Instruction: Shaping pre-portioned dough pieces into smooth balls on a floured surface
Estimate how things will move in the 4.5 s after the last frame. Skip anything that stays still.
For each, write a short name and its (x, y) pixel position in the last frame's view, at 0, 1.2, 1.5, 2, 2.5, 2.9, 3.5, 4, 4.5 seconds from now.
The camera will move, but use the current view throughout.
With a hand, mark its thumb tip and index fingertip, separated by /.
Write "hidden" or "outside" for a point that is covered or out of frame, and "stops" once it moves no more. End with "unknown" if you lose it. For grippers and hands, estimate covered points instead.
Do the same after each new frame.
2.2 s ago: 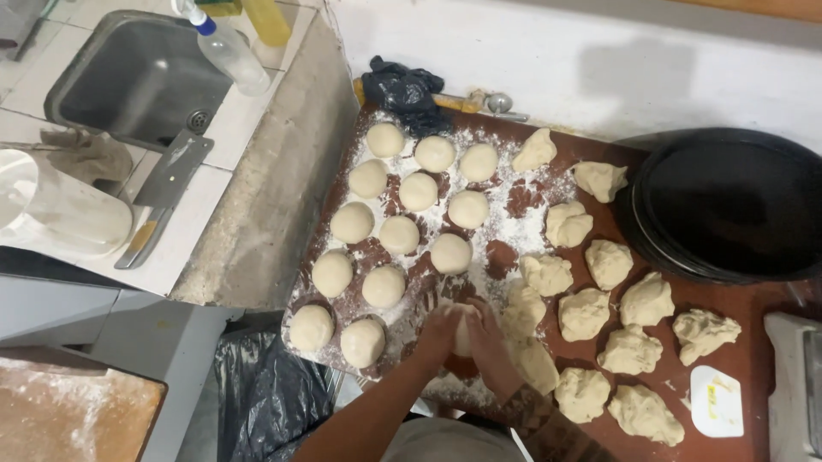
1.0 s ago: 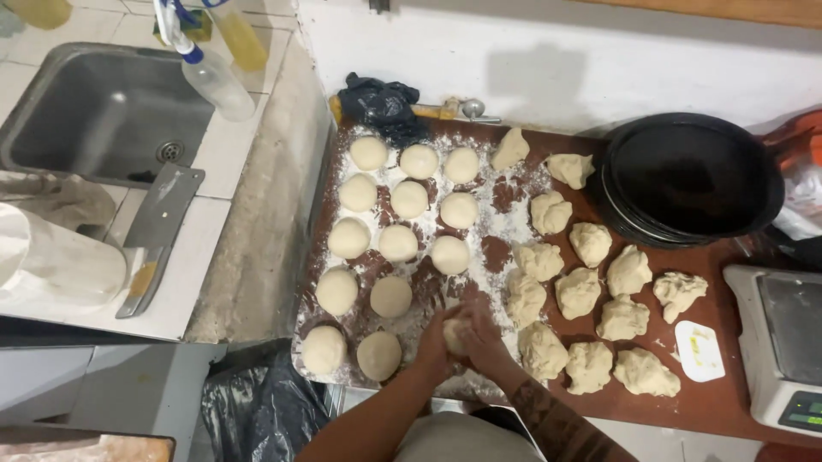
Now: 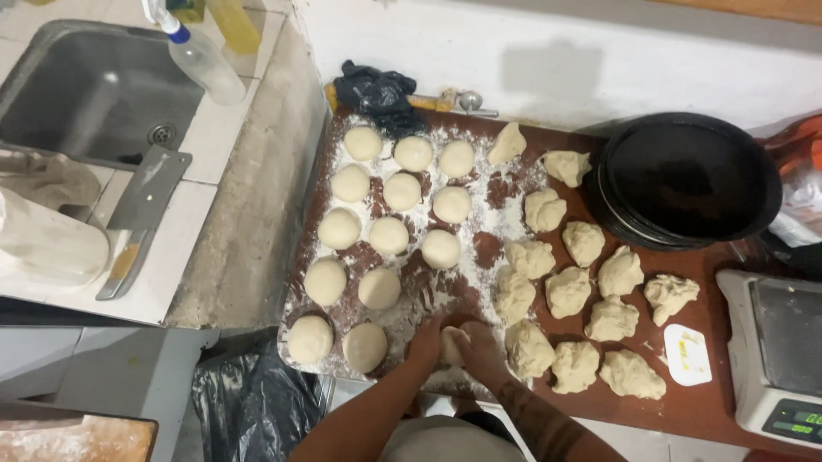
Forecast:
pale dough piece: (451, 345) (464, 332) (450, 334) (453, 335) (461, 338) (452, 336) (451, 349) (449, 350) (446, 343)
left hand: (439, 310)/(448, 316) (454, 297)/(481, 305) (457, 306)/(471, 312) (445, 302)/(468, 309) (448, 303)/(475, 313) (440, 301)/(462, 317) (440, 305)/(457, 310) (439, 306)/(455, 314) (425, 300)/(452, 313)
right hand: (453, 327)/(462, 340) (471, 333)/(465, 317) (451, 325)/(447, 328) (455, 331)/(470, 297) (464, 328)/(467, 322) (452, 316)/(456, 320) (455, 324)/(459, 335) (445, 332)/(455, 339) (449, 322)/(465, 306)

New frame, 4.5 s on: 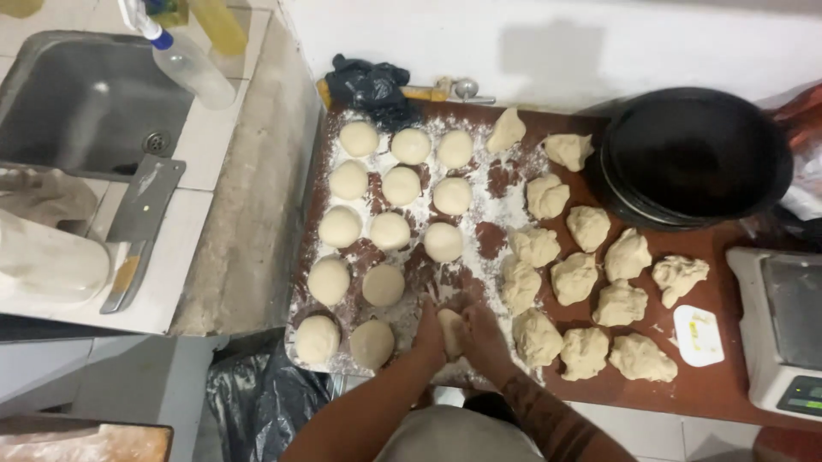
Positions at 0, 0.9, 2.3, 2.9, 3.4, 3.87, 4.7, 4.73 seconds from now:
pale dough piece: (451, 332) (452, 320) (433, 282) (429, 288) stops
pale dough piece: (506, 131) (506, 131) (506, 131) (506, 131) (503, 122) (503, 297) (477, 321) (482, 323)
left hand: (427, 292)/(456, 303) (445, 294)/(463, 293) (445, 272)/(428, 264) (440, 302)/(415, 266) (419, 345)/(406, 327) (488, 294)/(492, 293) (494, 296)/(475, 299) (495, 296)/(478, 302)
right hand: (453, 312)/(468, 295) (440, 316)/(456, 300) (501, 354)/(501, 353) (488, 188)/(490, 171) (499, 144)/(491, 136) (535, 261)/(518, 271) (504, 305)/(489, 297) (504, 305)/(488, 295)

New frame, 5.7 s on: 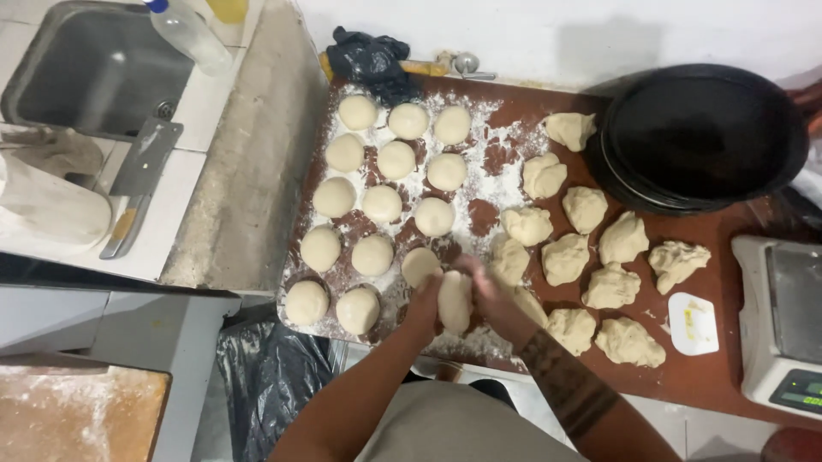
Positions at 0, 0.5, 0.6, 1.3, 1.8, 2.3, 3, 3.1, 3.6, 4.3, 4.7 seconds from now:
pale dough piece: (455, 302) (462, 316) (450, 314) (456, 321) (466, 301) (452, 298) (457, 298) (458, 298) (452, 294) (450, 295) (458, 317)
left hand: (432, 271)/(447, 291) (442, 288)/(439, 303) (448, 293)/(445, 296) (437, 289)/(437, 291) (457, 285)/(459, 284) (440, 270)/(438, 288) (448, 271)/(440, 285) (445, 265)/(457, 282) (451, 270)/(441, 284) (438, 271)/(453, 283) (438, 272)/(449, 281)
right hand: (476, 268)/(459, 267) (447, 322)/(455, 309) (447, 315)/(455, 312) (462, 317)/(464, 333) (457, 303)/(473, 291) (488, 275)/(467, 268) (491, 282)/(477, 265) (465, 285)/(461, 269) (462, 267)/(460, 262) (446, 298)/(453, 276) (464, 300)/(462, 294)

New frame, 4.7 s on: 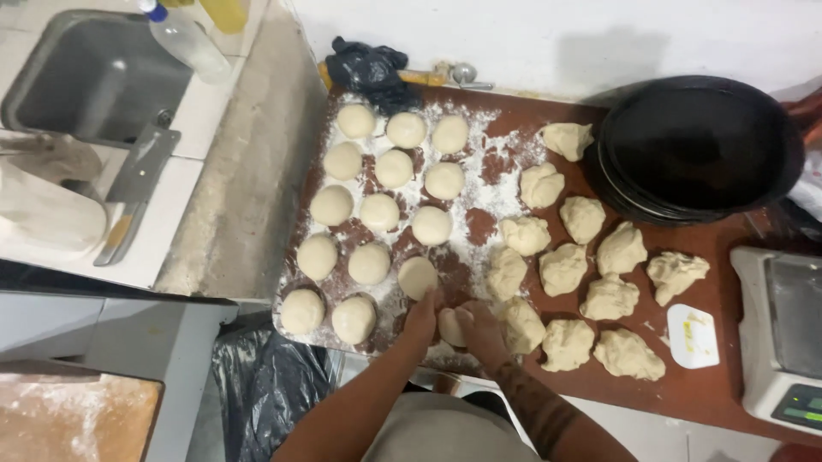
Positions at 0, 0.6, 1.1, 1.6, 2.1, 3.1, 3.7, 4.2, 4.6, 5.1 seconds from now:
left hand: (433, 281)/(444, 289) (431, 280)/(446, 287) (435, 289)/(434, 294) (443, 290)/(448, 287) (448, 275)/(458, 285) (438, 297)/(444, 295) (442, 287)/(460, 283) (442, 301)/(459, 290) (432, 292)/(451, 294) (431, 296)/(451, 296)
right hand: (459, 308)/(458, 302) (436, 299)/(448, 310) (449, 307)/(453, 309) (440, 306)/(444, 304) (449, 292)/(452, 305) (441, 314)/(451, 314) (450, 301)/(456, 317) (447, 297)/(454, 320) (448, 312)/(454, 310) (439, 315)/(449, 327)

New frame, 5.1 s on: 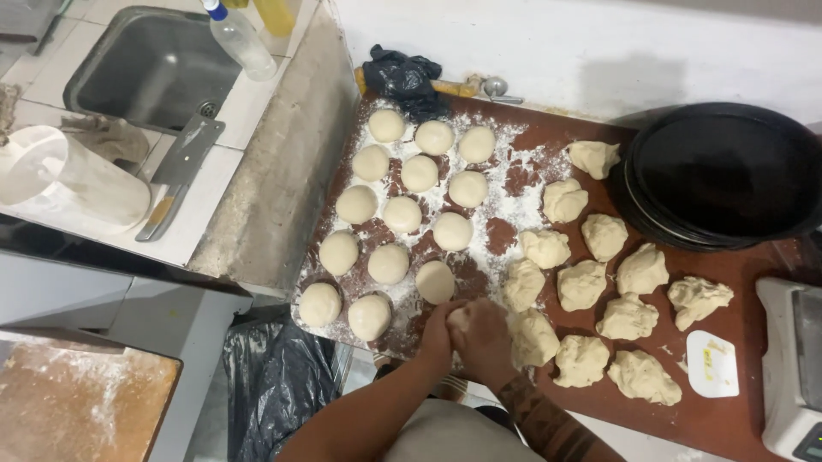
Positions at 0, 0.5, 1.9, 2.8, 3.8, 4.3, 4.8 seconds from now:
pale dough piece: (459, 329) (464, 327) (459, 331) (457, 337) (461, 334) (459, 345) (416, 328)
left hand: (449, 302)/(469, 304) (459, 298)/(472, 304) (451, 298)/(467, 305) (456, 302)/(456, 308) (492, 337)/(487, 309) (466, 360)/(460, 327) (426, 331)/(422, 305)
right hand: (456, 322)/(465, 333) (463, 322)/(470, 320) (458, 316)/(466, 322) (455, 307)/(462, 311) (516, 368)/(511, 377) (506, 367)/(506, 366) (494, 384)/(491, 386)

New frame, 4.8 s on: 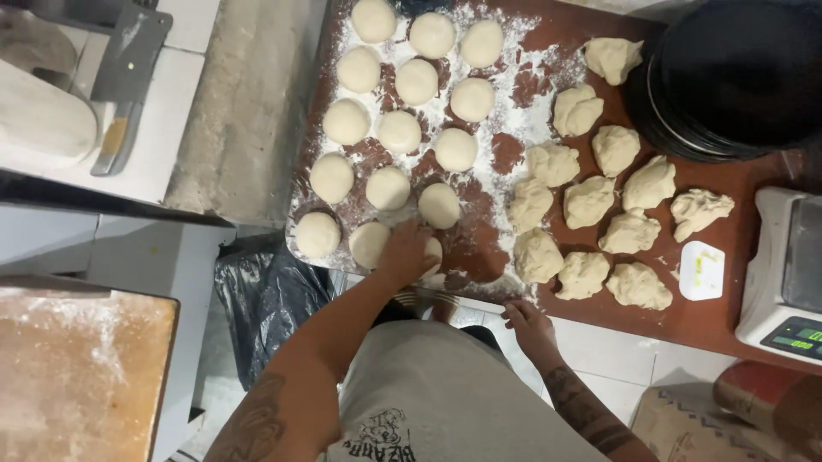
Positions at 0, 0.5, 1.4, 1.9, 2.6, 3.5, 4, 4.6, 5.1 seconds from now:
pale dough piece: (537, 255) (537, 255) (512, 260) (498, 240) (508, 239) (502, 248) (490, 252) (484, 264) (506, 244)
left hand: (437, 258)/(431, 232) (430, 271)/(431, 239) (410, 274)/(407, 269) (516, 229)/(502, 225) (535, 214)/(515, 220) (503, 223)/(495, 241) (516, 227)/(495, 239) (487, 232)/(475, 240) (527, 225)/(508, 226)
right hand: (507, 305)/(503, 307) (490, 312)/(494, 305) (510, 280)/(516, 269) (536, 235)/(522, 221) (573, 220)/(541, 210) (534, 232)/(522, 220) (506, 217)/(494, 221) (495, 251)/(495, 247) (516, 246)/(523, 238)

